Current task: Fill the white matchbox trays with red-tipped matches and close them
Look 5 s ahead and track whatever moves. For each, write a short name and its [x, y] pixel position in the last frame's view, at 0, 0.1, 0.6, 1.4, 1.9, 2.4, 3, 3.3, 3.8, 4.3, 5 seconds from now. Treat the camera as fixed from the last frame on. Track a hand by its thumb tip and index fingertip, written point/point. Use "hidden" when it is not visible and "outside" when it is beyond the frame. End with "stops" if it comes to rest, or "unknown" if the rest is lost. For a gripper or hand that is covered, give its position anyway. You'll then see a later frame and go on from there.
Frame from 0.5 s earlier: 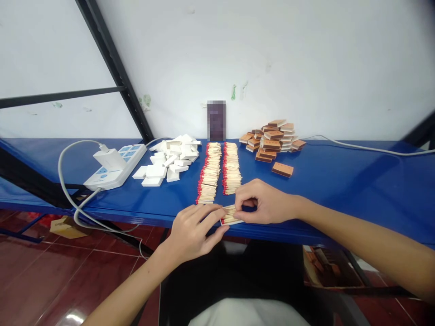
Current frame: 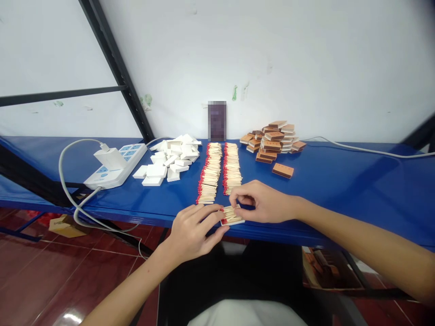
orange matchbox sleeve: [283, 170] [283, 170] [283, 170] [283, 170] [283, 170] [274, 186] [262, 208] [254, 211] [239, 215] [262, 210] [338, 151]
left hand: [225, 225]/[225, 217] [225, 225]/[225, 218] [225, 225]/[224, 218] [226, 226]/[227, 215] [226, 226]/[224, 219] [225, 226]/[226, 213] [226, 224]/[225, 209] [225, 224]/[225, 209] [228, 229]/[226, 207] [216, 215]/[217, 198] [164, 178]/[163, 169]
right hand: [239, 212]/[240, 212] [236, 210]/[237, 211] [232, 214]/[233, 211] [235, 214]/[231, 209] [230, 221]/[232, 211] [269, 163]/[273, 165] [271, 219]/[255, 206] [259, 222]/[246, 206] [246, 227]/[235, 212] [270, 221]/[255, 209] [332, 153]/[335, 153]

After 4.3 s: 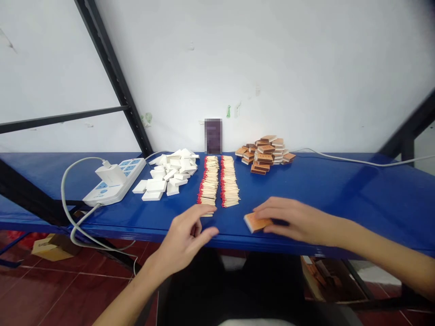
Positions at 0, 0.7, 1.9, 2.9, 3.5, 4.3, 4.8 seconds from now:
orange matchbox sleeve: [258, 221] [324, 162] stops
white matchbox tray: hidden [159, 189] [167, 194] [226, 223] [232, 224] [225, 227] [227, 227]
orange matchbox sleeve: [259, 170] [259, 170] [260, 168] [254, 182] stops
left hand: [216, 227]/[216, 210] [163, 191]/[163, 182] [156, 196]/[156, 195] [221, 227]/[224, 219] [225, 233]/[229, 230] [224, 235]/[226, 239] [224, 237]/[226, 241]
right hand: [267, 231]/[253, 220] [320, 163]/[323, 163] [265, 160]/[259, 154] [258, 186]/[263, 182] [241, 195]/[246, 197] [235, 208]/[234, 207] [234, 209]/[235, 209]

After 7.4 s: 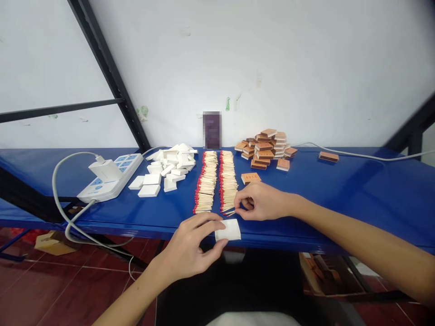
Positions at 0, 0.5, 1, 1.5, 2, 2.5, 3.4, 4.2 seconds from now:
right hand: [241, 213]/[240, 215] [238, 214]/[238, 215] [237, 214]/[230, 214] [237, 215]/[232, 216] [241, 213]/[230, 215] [235, 217]/[234, 216] stops

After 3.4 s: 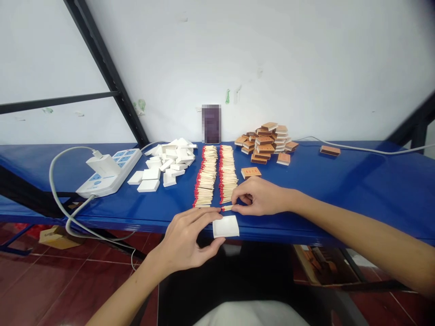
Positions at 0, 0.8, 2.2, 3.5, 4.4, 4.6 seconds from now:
right hand: [235, 208]/[236, 209] [243, 205]/[235, 208] [235, 205]/[227, 208] [235, 206]/[228, 208] [237, 200]/[233, 204] [237, 200]/[233, 204]

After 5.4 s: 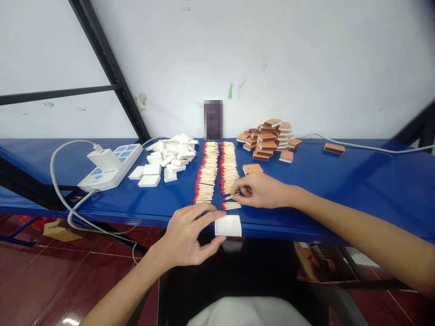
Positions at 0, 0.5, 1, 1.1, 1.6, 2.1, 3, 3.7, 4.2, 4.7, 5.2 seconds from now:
right hand: [239, 200]/[233, 200] [237, 200]/[235, 202] [239, 201]/[236, 202] [238, 200]/[236, 202] [240, 198]/[238, 201] [239, 200]/[236, 201] [236, 193]/[233, 195] [235, 192]/[234, 194] [236, 194]/[233, 197] [235, 192]/[233, 194] [237, 196]/[236, 197]

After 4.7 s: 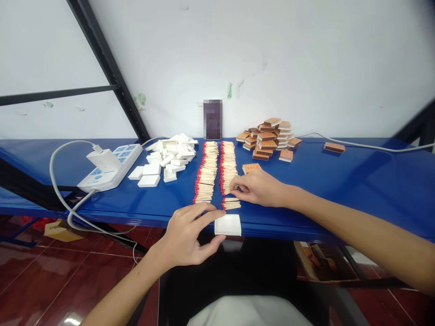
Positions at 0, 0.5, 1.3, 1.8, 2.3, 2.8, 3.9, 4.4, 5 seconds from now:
bunch of red-tipped matches: [232, 204] [232, 203] [231, 203] [231, 203] [232, 203] [233, 203] [229, 211] [228, 216] [228, 222]
right hand: [235, 192]/[233, 194] [237, 196]/[236, 197] [233, 212]/[232, 202] [234, 208]/[235, 204] [235, 205]/[239, 203] [237, 206]/[237, 206] [233, 216]/[232, 214] [231, 222]/[229, 220] [230, 222]/[230, 224]

